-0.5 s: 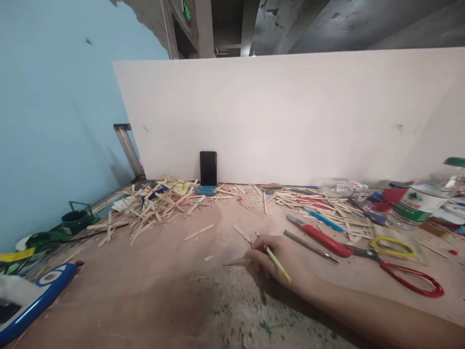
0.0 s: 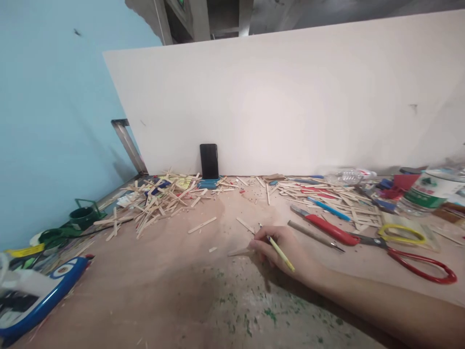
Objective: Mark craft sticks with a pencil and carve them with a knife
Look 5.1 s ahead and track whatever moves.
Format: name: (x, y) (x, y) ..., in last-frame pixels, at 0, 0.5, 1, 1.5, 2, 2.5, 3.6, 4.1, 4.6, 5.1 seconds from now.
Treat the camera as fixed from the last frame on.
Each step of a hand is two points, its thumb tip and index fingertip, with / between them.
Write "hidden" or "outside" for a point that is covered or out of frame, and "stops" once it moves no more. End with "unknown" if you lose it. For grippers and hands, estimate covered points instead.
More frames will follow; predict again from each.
yellow pencil: (279, 251) (277, 246) (279, 232) (280, 227) (278, 227) (272, 235) stops
wooden craft stick: (243, 252) (241, 248) (242, 252) (242, 255) (239, 251) (239, 260) (238, 265) stops
right hand: (250, 241)/(255, 254) (251, 233)/(249, 236) (250, 227)/(251, 243) (251, 231)/(252, 235) (250, 235)/(252, 238) (246, 245)/(248, 251) (248, 259)/(252, 264) stops

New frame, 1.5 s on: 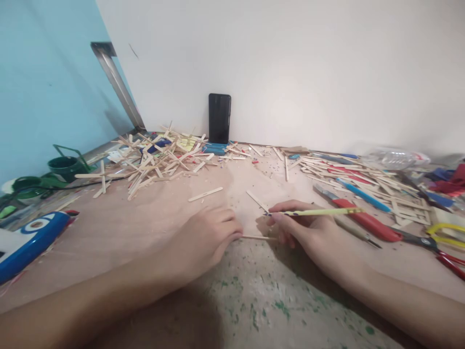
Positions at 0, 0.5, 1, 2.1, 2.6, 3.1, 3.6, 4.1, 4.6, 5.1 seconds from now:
yellow pencil: (314, 212) (311, 212) (305, 222) (303, 228) stops
wooden craft stick: (256, 238) (252, 232) (252, 243) (250, 248) stops
left hand: (238, 231)/(240, 242) (237, 229)/(241, 235) (240, 239)/(240, 248) (239, 243)/(247, 252) (238, 244)/(247, 253) (237, 243)/(246, 254) (237, 243)/(246, 254) (237, 243)/(246, 254) (235, 243)/(242, 257) (236, 244)/(242, 256)
right hand: (272, 211)/(270, 216) (270, 216)/(270, 219) (264, 229)/(265, 234) (264, 243)/(268, 250) (260, 243)/(267, 250) (261, 243)/(267, 250) (261, 243)/(269, 249) (261, 242)/(269, 249) (264, 245)/(270, 251) (265, 245)/(271, 251)

